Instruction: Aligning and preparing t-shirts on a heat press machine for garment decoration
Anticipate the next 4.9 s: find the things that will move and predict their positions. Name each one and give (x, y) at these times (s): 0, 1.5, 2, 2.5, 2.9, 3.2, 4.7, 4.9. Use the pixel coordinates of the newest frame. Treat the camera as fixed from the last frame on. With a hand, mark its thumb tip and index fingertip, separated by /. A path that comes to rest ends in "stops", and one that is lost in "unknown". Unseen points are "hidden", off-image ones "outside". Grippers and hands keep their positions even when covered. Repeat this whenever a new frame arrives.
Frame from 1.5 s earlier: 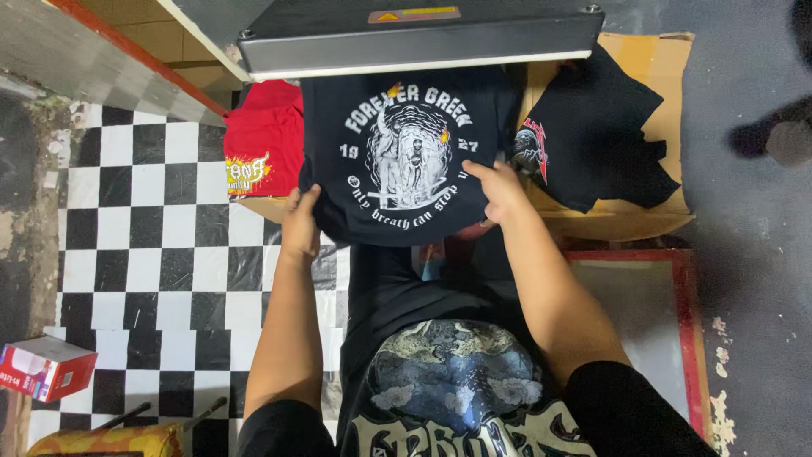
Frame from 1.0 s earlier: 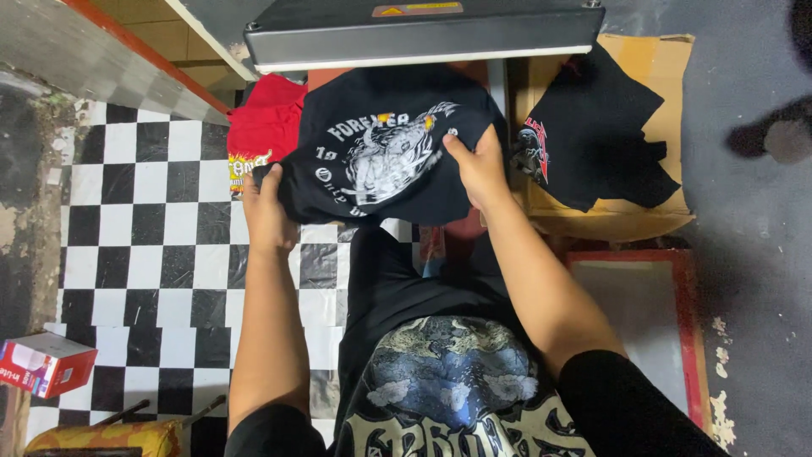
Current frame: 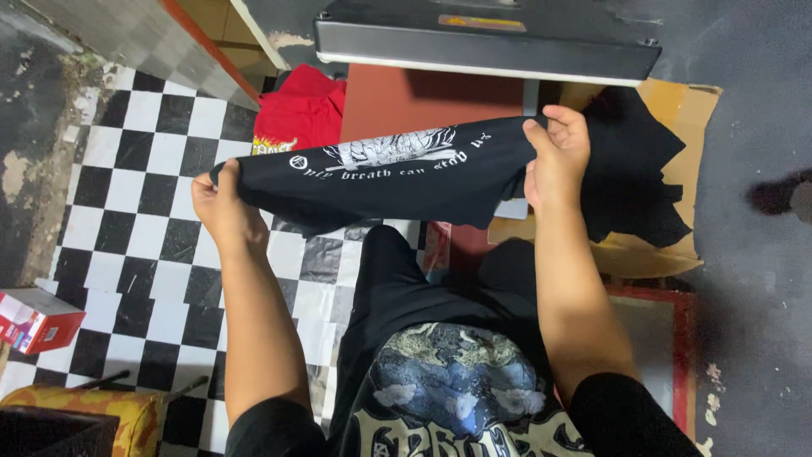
black t-shirt with white Forever Green print: (381, 171) (380, 169) (379, 200) (399, 194) (415, 178) (434, 196) (498, 174) (560, 179)
left hand: (230, 157)/(217, 177) (214, 162)/(205, 165) (196, 162)/(189, 169) (388, 156)/(373, 158) (410, 165)/(418, 164) (402, 198)/(379, 142) (490, 144)/(491, 113) (555, 142)/(557, 124)
right hand: (521, 116)/(546, 104) (528, 136)/(535, 124) (522, 151)/(525, 145) (414, 155)/(420, 142) (420, 175)/(420, 147) (462, 173)/(459, 154) (557, 162)/(552, 139) (621, 157)/(619, 143)

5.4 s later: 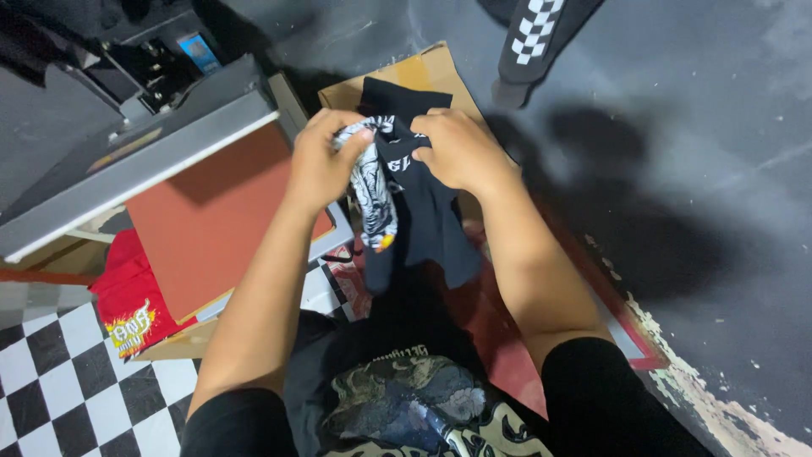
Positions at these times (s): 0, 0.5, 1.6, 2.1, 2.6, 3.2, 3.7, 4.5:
black t-shirt with white Forever Green print: (400, 197) (405, 73) (412, 148) stops
red t-shirt with yellow and white print: (132, 294) (132, 294) (132, 294) (132, 294) (132, 294) (156, 254) (76, 266) (96, 407)
left hand: (371, 138)/(366, 126) (378, 93)/(386, 82) (213, 294)/(197, 283) (189, 344)/(176, 341) (187, 328)/(180, 327) (211, 318)/(204, 319) (131, 301)/(128, 290) (57, 320)/(13, 327)
right hand: (422, 152)/(409, 135) (457, 105)/(444, 94) (241, 256)/(236, 248) (200, 300)/(195, 293) (190, 314)/(177, 304) (197, 306)/(189, 296) (167, 315)/(142, 281) (156, 329)/(148, 334)

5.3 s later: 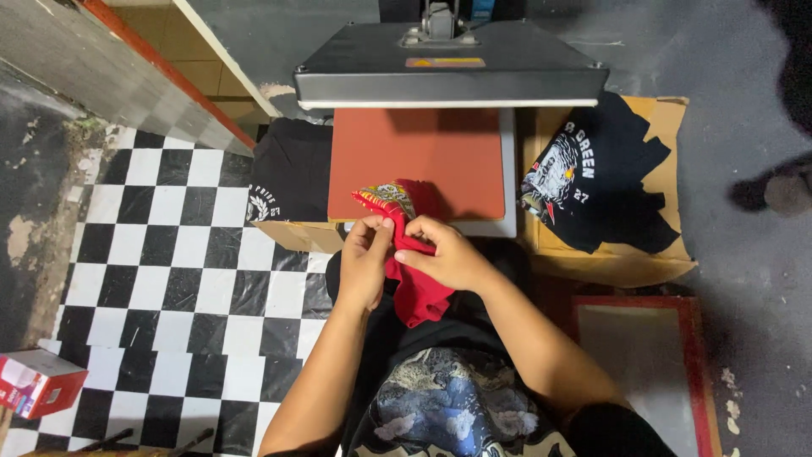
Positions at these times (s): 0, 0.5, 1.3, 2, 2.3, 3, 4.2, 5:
red t-shirt with yellow and white print: (406, 248) (395, 211) (374, 231) (380, 244) (384, 249) (380, 257) (375, 278) (421, 252)
reddish-brown heat press pad: (417, 150) (417, 150) (417, 150) (415, 176) (410, 169) (414, 173) (414, 189) (414, 189)
left hand: (388, 222)/(390, 222) (387, 197)/(390, 202) (344, 187)/(326, 195) (347, 230)/(336, 226) (347, 235)/(334, 229) (348, 245)/(336, 240) (341, 239)/(345, 237) (406, 262)/(388, 259)
right hand: (400, 258)/(404, 240) (392, 233)/(397, 221) (450, 212)/(472, 192) (482, 223)/(510, 202) (484, 225)/(507, 207) (485, 239)/(514, 218) (390, 258)/(392, 249) (389, 260)/(405, 229)

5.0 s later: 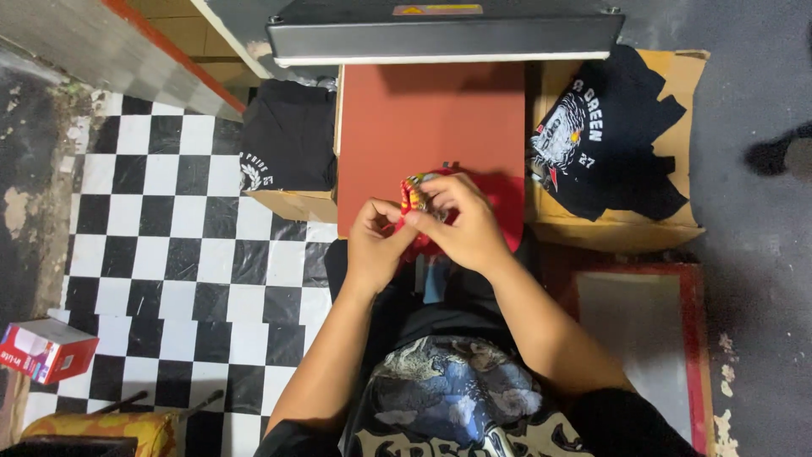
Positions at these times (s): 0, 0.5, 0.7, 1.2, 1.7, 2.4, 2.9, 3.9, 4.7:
red t-shirt with yellow and white print: (438, 209) (449, 218) (434, 230) (430, 243) (430, 241) (448, 234) (404, 213) (425, 220) (419, 219)
left hand: (421, 221)/(402, 218) (395, 222)/(384, 220) (393, 215)/(386, 205) (414, 221)/(408, 211) (408, 219)/(403, 210) (442, 231)/(436, 219) (382, 210)/(387, 184) (417, 237)/(413, 206) (398, 219)/(389, 211)
right hand: (405, 218)/(422, 185) (417, 211)/(412, 200) (429, 196)/(422, 185) (434, 215)/(434, 208) (428, 221)/(430, 197) (457, 207)/(452, 194) (431, 242)/(434, 223) (428, 197)/(425, 169) (433, 206)/(437, 193)

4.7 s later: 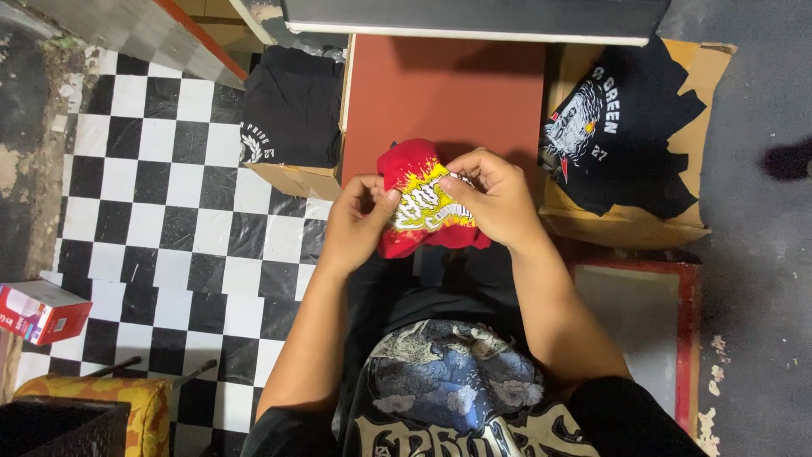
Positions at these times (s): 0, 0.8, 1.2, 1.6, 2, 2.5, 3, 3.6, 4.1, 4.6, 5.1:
red t-shirt with yellow and white print: (425, 201) (395, 189) (398, 186) (410, 197) (409, 203) (415, 198) (409, 201) (413, 199) (415, 206) (413, 215) (415, 226)
left hand: (403, 199)/(394, 191) (354, 168)/(351, 161) (354, 174)/(347, 171) (386, 184)/(381, 163) (393, 196)/(375, 158) (400, 200)/(383, 170) (381, 190)/(385, 174) (406, 200)/(401, 159) (388, 192)/(379, 184) (390, 201)/(376, 213) (398, 217)/(393, 190)
right hand: (440, 187)/(445, 173) (408, 187)/(413, 161) (408, 164)/(422, 151) (424, 193)/(423, 170) (427, 195)/(437, 183) (418, 191)/(422, 178) (417, 183)/(423, 138) (417, 185)/(406, 167) (432, 182)/(427, 169) (423, 179)/(427, 135) (422, 174)/(416, 163)

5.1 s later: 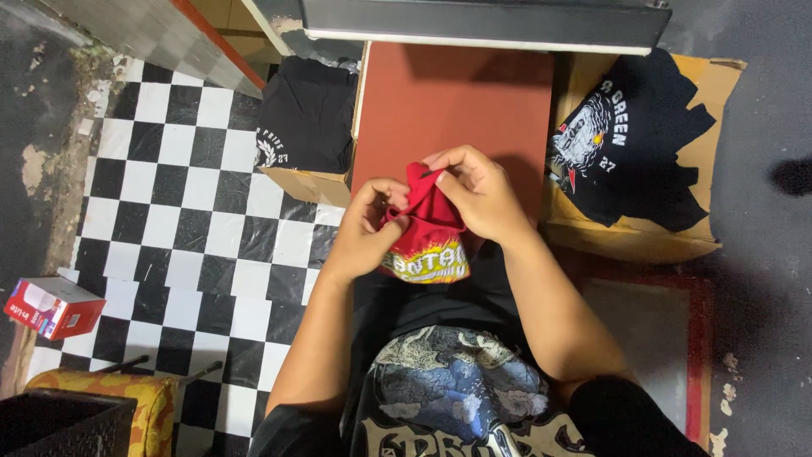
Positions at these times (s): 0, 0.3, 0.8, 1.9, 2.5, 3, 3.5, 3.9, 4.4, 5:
red t-shirt with yellow and white print: (425, 228) (426, 229) (430, 233) (425, 234) (423, 218) (406, 196) (406, 194) (450, 193) (440, 183) (422, 179)
left hand: (408, 220)/(405, 193) (419, 200)/(416, 186) (425, 208)/(411, 159) (421, 200)/(418, 192) (409, 212)/(396, 201) (383, 170)/(368, 157) (354, 162)/(347, 158) (400, 219)/(382, 206) (371, 194)/(349, 184) (335, 163)/(330, 157)
right hand: (433, 178)/(427, 167) (437, 189)/(431, 176) (434, 201)/(434, 184) (418, 207)/(411, 180) (424, 194)/(419, 165) (427, 213)/(426, 180) (446, 187)/(448, 168) (528, 118)/(532, 112) (522, 129)/(532, 108) (499, 141)/(496, 120)

